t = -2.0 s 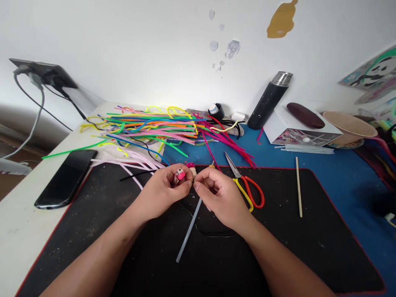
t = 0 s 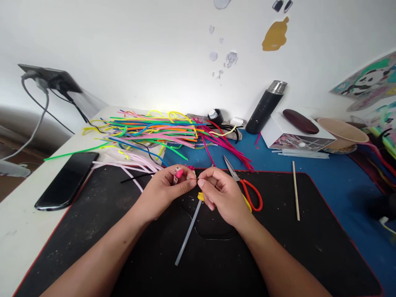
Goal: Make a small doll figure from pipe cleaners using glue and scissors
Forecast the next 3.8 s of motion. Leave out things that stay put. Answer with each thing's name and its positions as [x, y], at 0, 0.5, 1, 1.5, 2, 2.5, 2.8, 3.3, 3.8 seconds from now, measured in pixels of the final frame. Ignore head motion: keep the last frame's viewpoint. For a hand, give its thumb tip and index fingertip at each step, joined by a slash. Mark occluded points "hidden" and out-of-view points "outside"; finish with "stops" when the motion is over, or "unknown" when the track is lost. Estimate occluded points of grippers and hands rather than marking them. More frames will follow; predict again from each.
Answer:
right hand: [198, 179]/[201, 183] [196, 180]/[198, 184] [195, 181]/[196, 186] [197, 182]/[199, 188] [200, 182]/[200, 187] [199, 184]/[197, 189] [200, 180]/[198, 185] [204, 174]/[203, 178] [245, 191]/[243, 185]

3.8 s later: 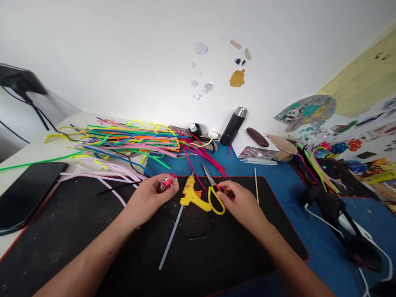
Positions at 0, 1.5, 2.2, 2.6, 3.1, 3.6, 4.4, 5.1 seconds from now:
red and yellow scissors: [214, 190] [225, 192] [190, 168] [191, 168] [196, 171] [194, 173] [172, 192] [172, 194]
pink lighter: [166, 182] [169, 182] [163, 174] [166, 174] [166, 176] [152, 167] [140, 163] [138, 164]
short black pipe cleaner piece: hidden hidden hidden hidden hidden [165, 171] [154, 167] [154, 169]
left hand: [182, 185]/[176, 191] [182, 187]/[178, 191] [172, 181]/[170, 184] [173, 181]/[173, 187] [176, 182]/[173, 189] [166, 168]/[165, 176] [156, 163]/[150, 171] [157, 165]/[149, 174]
right hand: [220, 192]/[218, 188] [218, 198]/[218, 190] [186, 180]/[188, 174] [213, 164]/[189, 172] [200, 167]/[191, 177] [196, 176]/[191, 178] [169, 204]/[173, 191] [169, 205]/[168, 189]

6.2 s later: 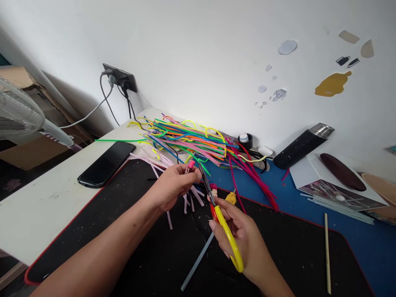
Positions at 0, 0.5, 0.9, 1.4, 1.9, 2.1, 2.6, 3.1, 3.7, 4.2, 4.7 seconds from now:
red and yellow scissors: [218, 214] [218, 214] [218, 214] [217, 215] [219, 218] [218, 218] [240, 210] [262, 216] [271, 218] stops
pink lighter: [190, 167] [190, 166] [190, 166] [190, 166] [192, 168] [191, 168] [193, 168] [197, 172] [206, 184] [208, 186] [209, 189]
short black pipe cleaner piece: [203, 176] [203, 175] [202, 176] [202, 176] [203, 178] [203, 178] hidden hidden hidden [220, 198] [220, 201]
left hand: [207, 175]/[196, 178] [208, 174]/[197, 178] [209, 176]/[199, 180] [207, 179]/[196, 179] [209, 178]/[199, 182] [208, 179]/[197, 181] [210, 177]/[201, 181] [215, 182]/[203, 188] [224, 197]/[212, 200] [227, 202]/[213, 202] [227, 203]/[215, 205]
right hand: [208, 219]/[205, 201] [206, 220]/[204, 201] [206, 221]/[204, 200] [205, 232]/[206, 197] [202, 220]/[203, 204] [205, 215]/[201, 208] [229, 201]/[223, 193] [251, 212]/[254, 201] [244, 208]/[238, 205] [222, 198]/[220, 202] [221, 204]/[220, 207]

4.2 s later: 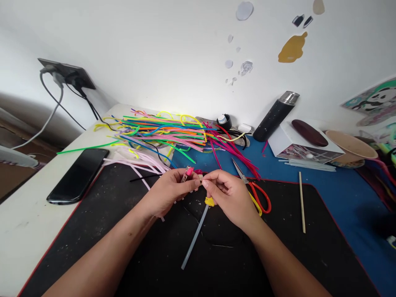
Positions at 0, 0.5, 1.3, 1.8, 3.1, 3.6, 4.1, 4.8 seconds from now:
pink lighter: [188, 173] [190, 175] [199, 199] stops
short black pipe cleaner piece: [202, 181] [203, 185] [211, 183] [207, 186] stops
left hand: [207, 183]/[197, 187] [208, 184]/[199, 189] [207, 197]/[209, 191] [208, 188]/[204, 189] [209, 191]/[204, 192] stops
right hand: [203, 181]/[203, 185] [204, 186]/[204, 190] [212, 183]/[213, 188] [209, 188]/[209, 193] [208, 189]/[206, 189] stops

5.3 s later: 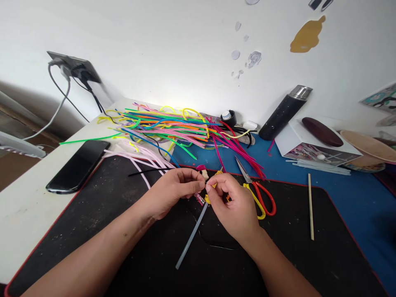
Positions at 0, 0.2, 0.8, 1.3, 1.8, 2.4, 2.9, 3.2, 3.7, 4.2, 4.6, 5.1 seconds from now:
left hand: [212, 186]/[205, 187] [212, 186]/[206, 188] [211, 185]/[207, 187] [211, 186]/[206, 187] [210, 185]/[205, 187] [208, 184]/[206, 186] [209, 185]/[205, 187] [209, 184]/[203, 186] [202, 171]/[194, 179] [198, 173]/[198, 172] [203, 188]/[204, 193] [204, 192]/[204, 195]
right hand: [211, 186]/[209, 189] [211, 186]/[209, 189] [211, 187]/[210, 191] [210, 188]/[209, 191] [210, 187]/[209, 190] [211, 185]/[209, 188] [209, 185]/[209, 188] [210, 187]/[208, 188] [213, 182]/[212, 185] [227, 172]/[227, 175] [222, 173]/[223, 176] [220, 176]/[219, 180]

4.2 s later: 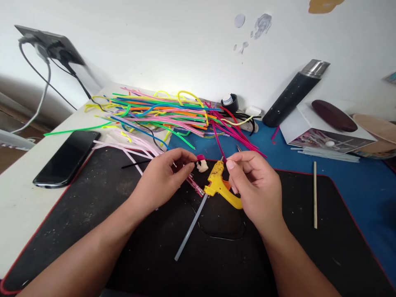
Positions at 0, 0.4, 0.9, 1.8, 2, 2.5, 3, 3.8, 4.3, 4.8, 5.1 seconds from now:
left hand: [196, 164]/[197, 163] [201, 179]/[203, 184] [203, 183]/[203, 187] [203, 176]/[201, 181] [204, 166]/[197, 173] [209, 171]/[203, 176] [213, 175]/[206, 175] [210, 175]/[205, 177] [208, 172]/[202, 175] [209, 174]/[203, 177] [208, 175]/[203, 178]
right hand: [229, 162]/[229, 165] [223, 163]/[224, 167] [220, 167]/[220, 170] [213, 173]/[211, 176] [212, 174]/[210, 176] [209, 176]/[207, 179] [212, 175]/[212, 180] [211, 176]/[210, 179] [212, 176]/[211, 180] stops

